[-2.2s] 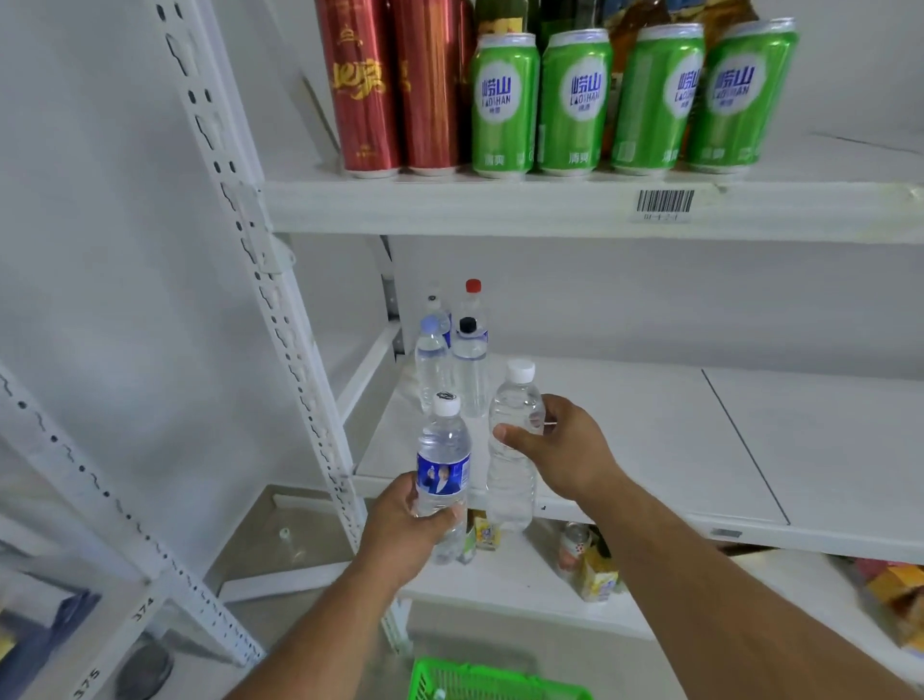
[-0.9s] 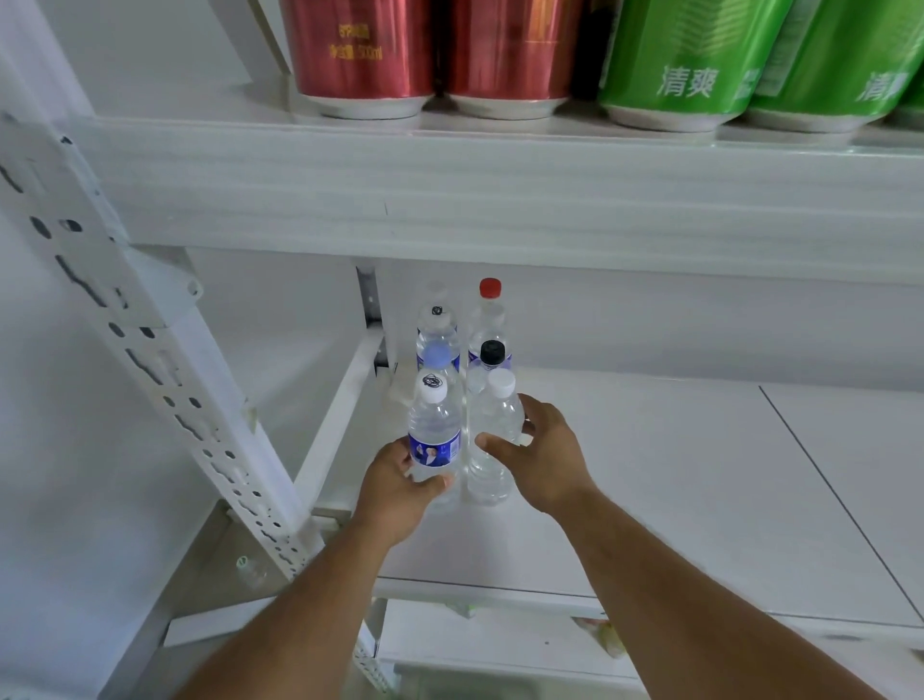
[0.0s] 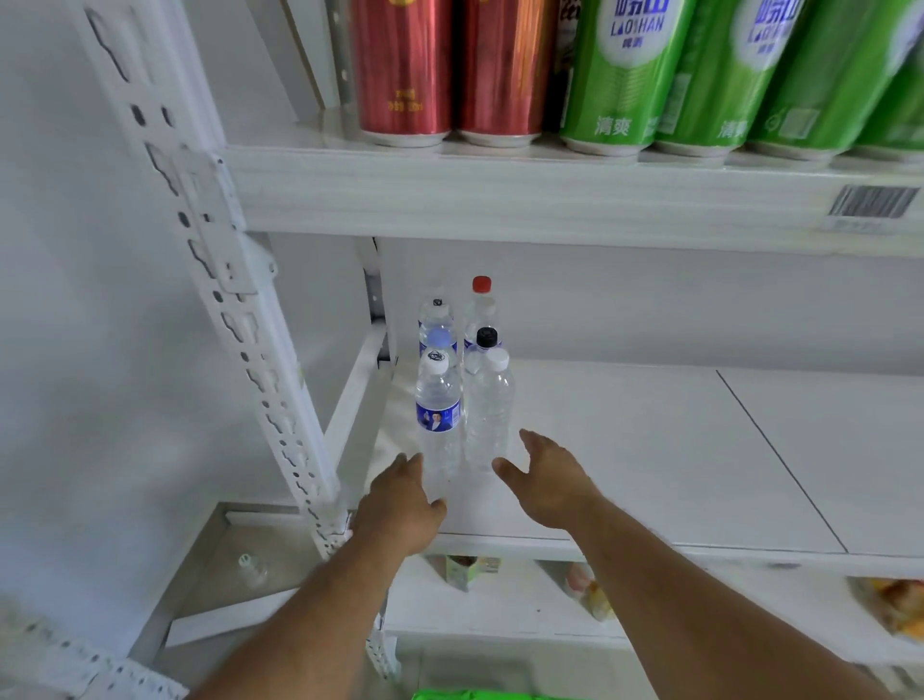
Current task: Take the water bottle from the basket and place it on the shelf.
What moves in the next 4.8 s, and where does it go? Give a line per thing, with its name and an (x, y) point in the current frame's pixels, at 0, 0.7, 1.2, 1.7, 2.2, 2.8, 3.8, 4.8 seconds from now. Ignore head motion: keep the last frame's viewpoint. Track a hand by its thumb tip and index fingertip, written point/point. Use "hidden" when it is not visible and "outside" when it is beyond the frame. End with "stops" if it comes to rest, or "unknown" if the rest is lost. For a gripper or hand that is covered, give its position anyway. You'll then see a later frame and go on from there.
left hand: (444, 494)/(413, 447) outside/(496, 614) outside outside outside outside outside outside
right hand: (498, 456)/(522, 435) (590, 696)/(595, 596) outside outside outside outside outside outside

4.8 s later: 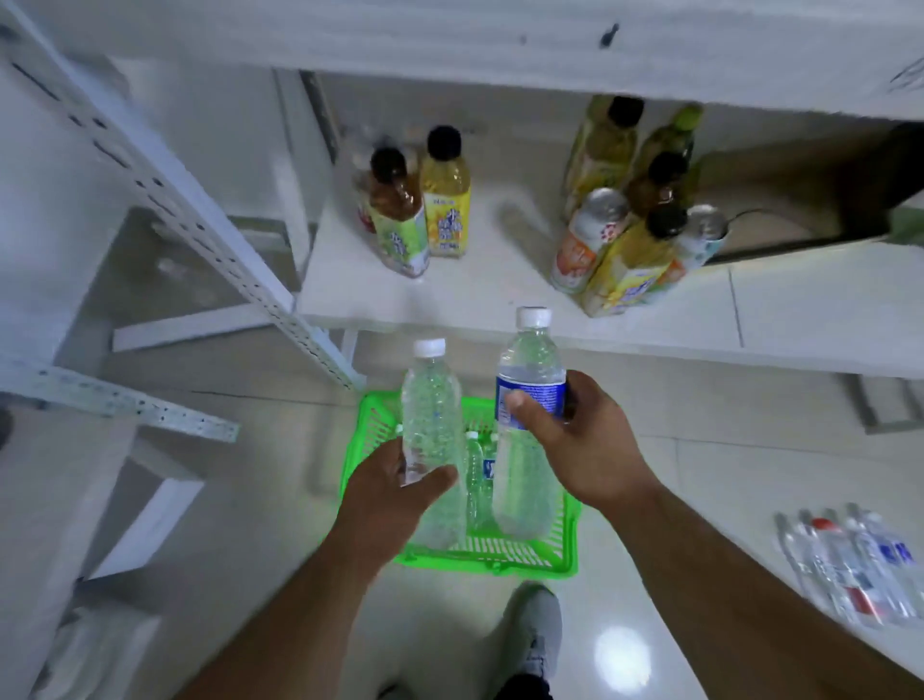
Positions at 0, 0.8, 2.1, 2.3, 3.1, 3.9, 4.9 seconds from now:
clear unlabeled water bottle: (433, 445) hidden hidden outside outside outside outside
blue-label water bottle: (528, 423) hidden hidden hidden outside outside outside

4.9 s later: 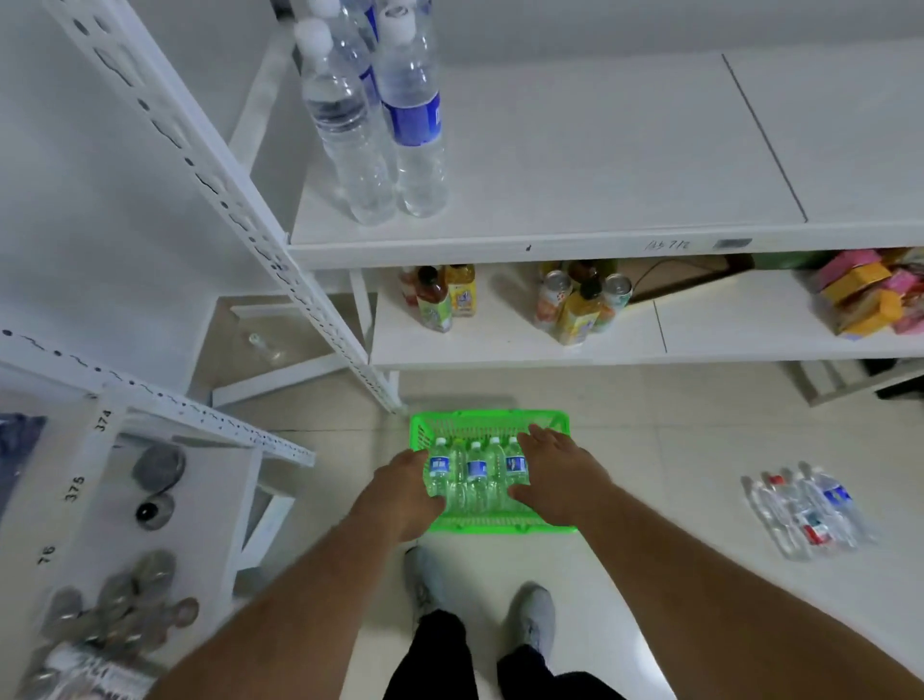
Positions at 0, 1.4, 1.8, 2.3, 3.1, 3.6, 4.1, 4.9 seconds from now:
blue-label water bottle: (476, 475) (476, 475) (474, 475) (470, 468) (433, 433) (469, 410) (560, 294) (530, 81)
clear unlabeled water bottle: (495, 472) (495, 472) (491, 470) (493, 461) (507, 413) (618, 363) (718, 209) (612, 36)
left hand: (446, 498)/(425, 447) (481, 486)/(466, 480) (488, 489)/(471, 488) (480, 486)/(472, 483) (447, 485)/(430, 444) (495, 485)/(460, 410) (581, 363)/(563, 300) (552, 134)/(523, 84)
right hand: (507, 484)/(522, 427) (493, 457)/(502, 459) (483, 457)/(497, 462) (486, 454)/(493, 451) (498, 394)/(507, 371) (597, 323)/(606, 296) (721, 150)/(714, 137) outside

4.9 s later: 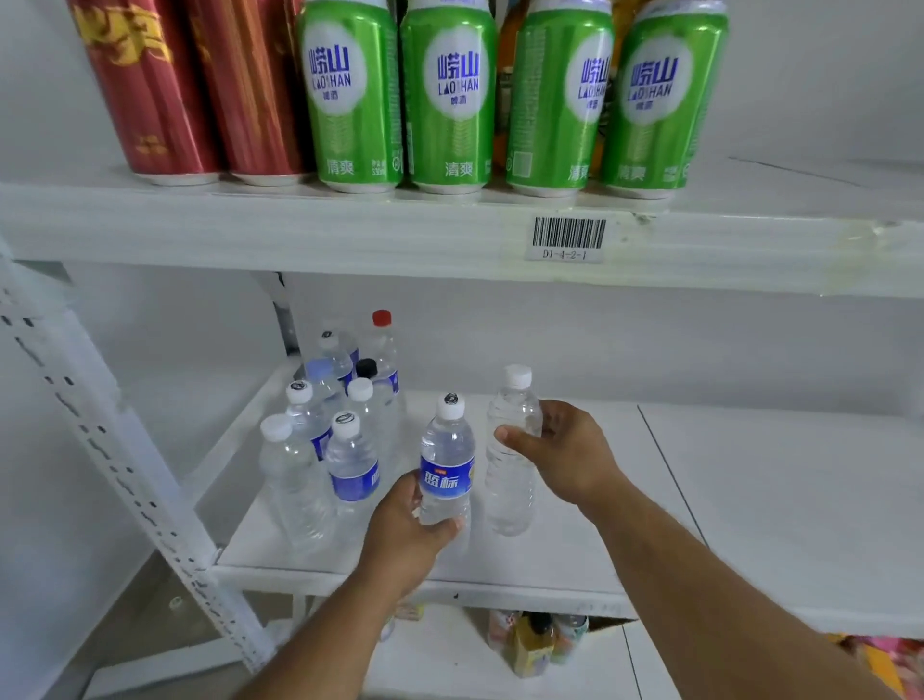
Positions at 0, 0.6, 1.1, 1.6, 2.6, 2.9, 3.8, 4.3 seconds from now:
blue-label water bottle: (446, 476) (449, 389) (452, 370) stops
clear unlabeled water bottle: (513, 450) (494, 384) (492, 373) stops
left hand: (464, 519)/(442, 474) (465, 418)/(446, 394) (463, 398)/(444, 376) (474, 431)/(447, 400) outside outside outside outside
right hand: (498, 431)/(507, 420) (481, 369)/(488, 361) (492, 373)/(501, 370) (500, 405)/(523, 391) outside outside outside outside

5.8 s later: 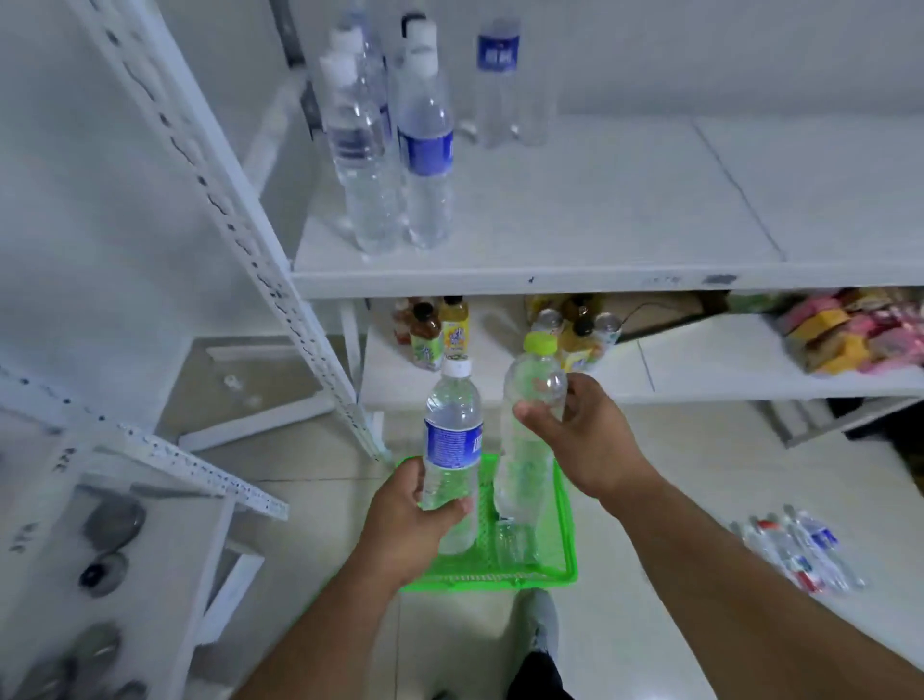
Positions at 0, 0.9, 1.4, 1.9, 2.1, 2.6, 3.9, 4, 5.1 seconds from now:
blue-label water bottle: (452, 455) (700, 327) (648, 236) (579, 154) (571, 129) (526, 110) (508, 84) stops
clear bottle with green cap: (528, 429) (880, 268) (788, 184) (678, 110) (651, 102) (596, 88) (560, 78) stops
left hand: (467, 510)/(452, 478) (728, 409)/(695, 346) (669, 308)/(640, 269) (595, 219)/(574, 178) (585, 186)/(563, 147) (541, 152)/(511, 131) (522, 132)/(483, 109) (523, 137)/(483, 114) (606, 353)/(587, 297)
right hand: (518, 407)/(537, 391) outside/(913, 167) (817, 123)/(803, 104) (685, 49)/(693, 35) (654, 47)/(663, 33) (591, 54)/(600, 40) (562, 60)/(563, 62) (566, 76)/(573, 76) (643, 349)/(647, 312)

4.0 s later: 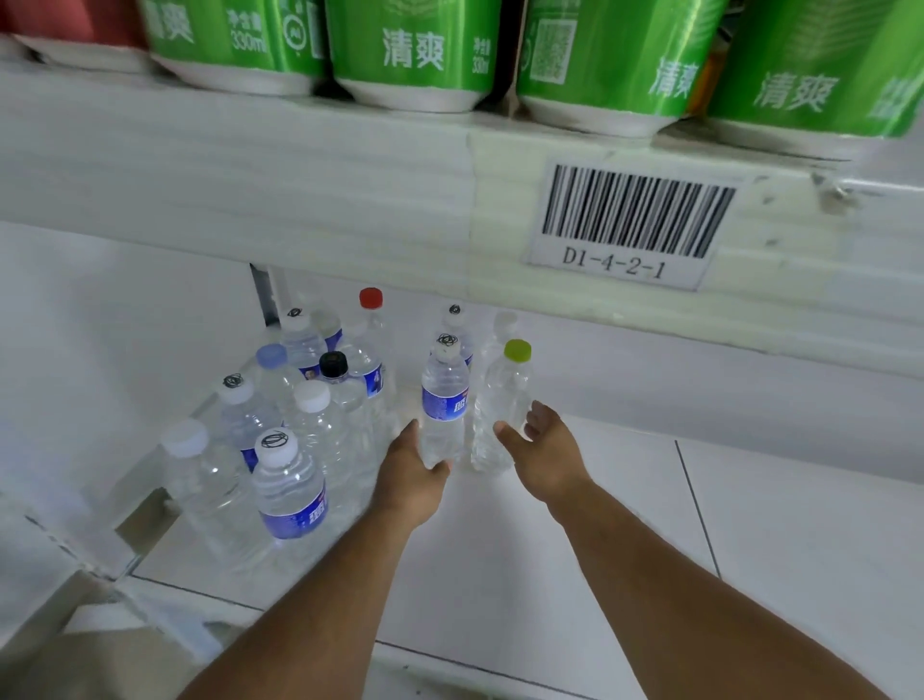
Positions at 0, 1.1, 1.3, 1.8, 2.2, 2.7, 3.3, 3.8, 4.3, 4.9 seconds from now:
left hand: (448, 463)/(417, 422) outside outside outside outside outside outside outside outside outside
right hand: (494, 425)/(514, 411) outside outside outside outside outside outside outside outside outside

